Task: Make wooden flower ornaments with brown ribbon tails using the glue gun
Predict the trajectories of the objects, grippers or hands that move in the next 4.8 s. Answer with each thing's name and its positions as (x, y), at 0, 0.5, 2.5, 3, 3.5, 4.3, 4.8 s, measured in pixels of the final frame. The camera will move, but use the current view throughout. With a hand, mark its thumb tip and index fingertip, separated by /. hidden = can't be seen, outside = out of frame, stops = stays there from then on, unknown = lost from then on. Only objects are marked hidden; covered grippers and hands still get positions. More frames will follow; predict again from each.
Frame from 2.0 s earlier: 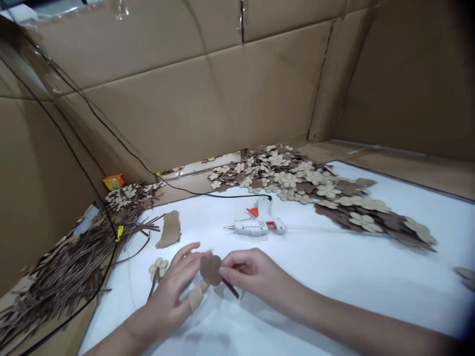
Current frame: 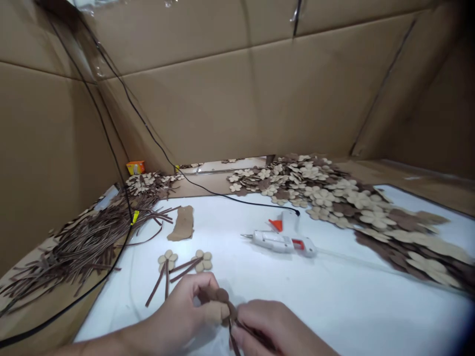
white hot glue gun: (281, 241) (281, 241) hidden (208, 205) stops
brown wooden flower with ribbon tails: (223, 307) (214, 301) (224, 304) (223, 301) (222, 300) (186, 242) (187, 245)
left hand: (230, 315)/(219, 311) (235, 309)/(222, 310) (232, 325)/(223, 316) (234, 326)/(221, 316) (233, 322)/(217, 314) (189, 240)/(195, 238) (190, 244)/(195, 246)
right hand: (231, 330)/outside (290, 250)/(263, 238) unknown

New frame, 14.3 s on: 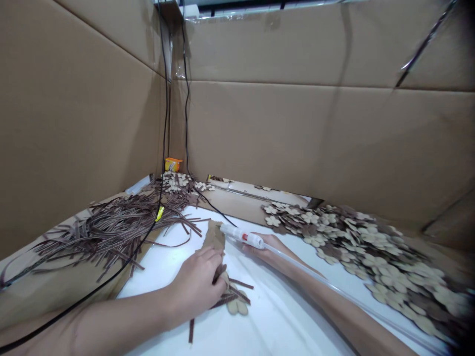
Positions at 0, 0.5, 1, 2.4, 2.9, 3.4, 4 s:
white hot glue gun: (243, 236) (243, 238) (242, 238) hidden hidden (243, 239) (243, 249)

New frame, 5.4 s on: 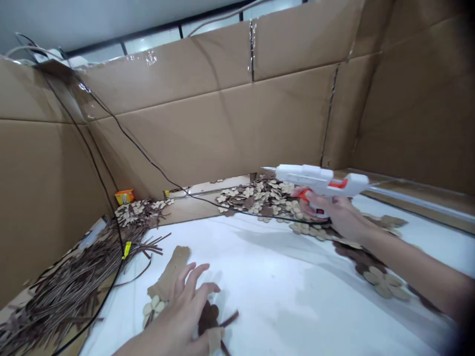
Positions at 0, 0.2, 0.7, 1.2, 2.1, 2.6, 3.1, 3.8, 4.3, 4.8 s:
white hot glue gun: (319, 185) (332, 181) (356, 179) (337, 189) (277, 293) hidden hidden (275, 352) (276, 351) (273, 340)
brown wooden flower with ribbon tails: (209, 316) (240, 298) stops
left hand: (208, 331)/(217, 297) (239, 281)/(241, 264) (269, 222)/(263, 214) (256, 217)/(252, 213) (204, 316)/(192, 323) (193, 343)/(201, 339) outside/(213, 350) stops
right hand: (303, 193)/(293, 197) (312, 189)/(303, 193) (328, 185)/(320, 189) (315, 194)/(309, 198) (276, 301)/(270, 296) unknown

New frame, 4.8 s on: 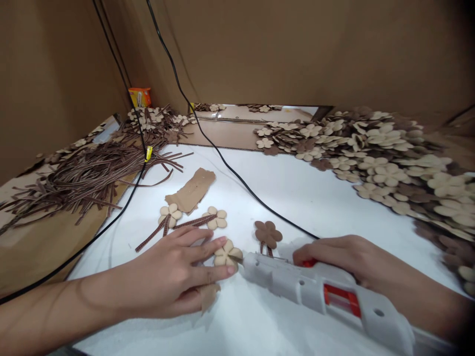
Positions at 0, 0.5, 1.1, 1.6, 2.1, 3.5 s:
white hot glue gun: (323, 292) (312, 257) (304, 242) (322, 272) (333, 234) (343, 216)
beige wooden flower with ribbon tails: (215, 218) (215, 218) (215, 218) (215, 218) (215, 218) (158, 131)
left hand: (210, 284)/(238, 270) (210, 283)/(239, 270) (209, 282)/(239, 270) (211, 283)/(238, 272) (209, 286)/(236, 272) (172, 128)/(174, 139)
right hand: (309, 276)/(297, 274) (300, 274)/(283, 258) (291, 256)/(295, 274) (307, 290)/(296, 281) (366, 229)/(323, 207) (299, 240)/(259, 232)

